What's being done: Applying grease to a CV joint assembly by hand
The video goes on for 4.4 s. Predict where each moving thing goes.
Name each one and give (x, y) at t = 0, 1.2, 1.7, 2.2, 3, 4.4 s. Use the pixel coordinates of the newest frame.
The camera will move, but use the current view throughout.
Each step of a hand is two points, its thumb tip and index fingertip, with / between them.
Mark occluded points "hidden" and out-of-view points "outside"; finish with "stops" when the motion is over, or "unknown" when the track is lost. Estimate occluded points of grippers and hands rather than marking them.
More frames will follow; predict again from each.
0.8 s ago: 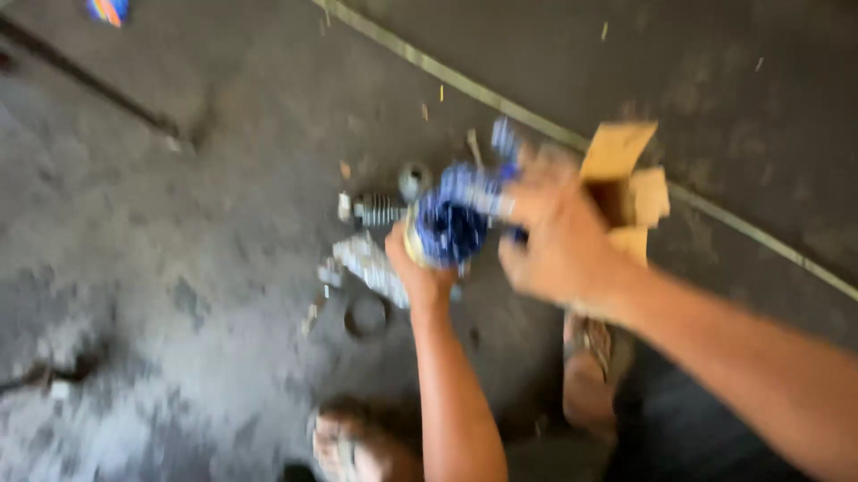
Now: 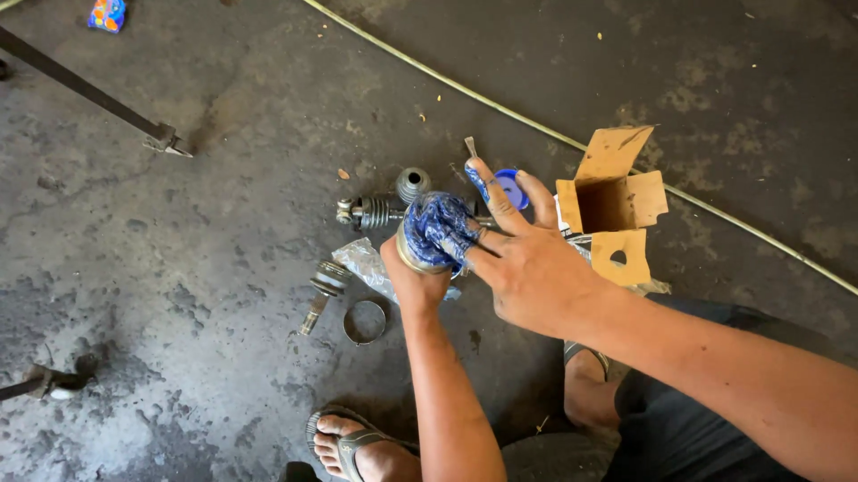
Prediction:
metal CV joint packed with blue grease: (433, 237) (438, 242) (438, 247) (426, 240) (372, 253) (400, 266)
left hand: (451, 244)/(442, 229) (453, 248)/(446, 255) (451, 257)/(451, 260) (440, 243)/(441, 250) (409, 263)/(398, 256) (432, 265)/(416, 264)
right hand: (490, 264)/(476, 258) (492, 266)/(469, 268) (497, 261)/(471, 258) (500, 279)/(479, 268) (503, 271)/(479, 262) (485, 321)/(467, 282)

